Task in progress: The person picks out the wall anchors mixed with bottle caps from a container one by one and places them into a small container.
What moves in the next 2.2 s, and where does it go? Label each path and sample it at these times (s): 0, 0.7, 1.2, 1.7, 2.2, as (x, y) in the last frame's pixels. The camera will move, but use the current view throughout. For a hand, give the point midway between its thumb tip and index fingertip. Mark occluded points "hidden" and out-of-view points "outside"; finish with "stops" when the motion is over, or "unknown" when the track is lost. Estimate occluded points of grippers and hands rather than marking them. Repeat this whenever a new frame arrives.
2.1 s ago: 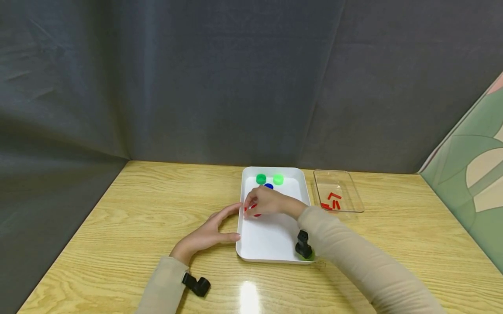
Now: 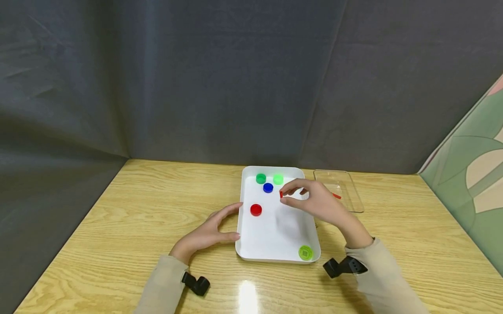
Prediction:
red wall anchor: hidden (307, 185) (318, 183) (323, 183) (325, 186)

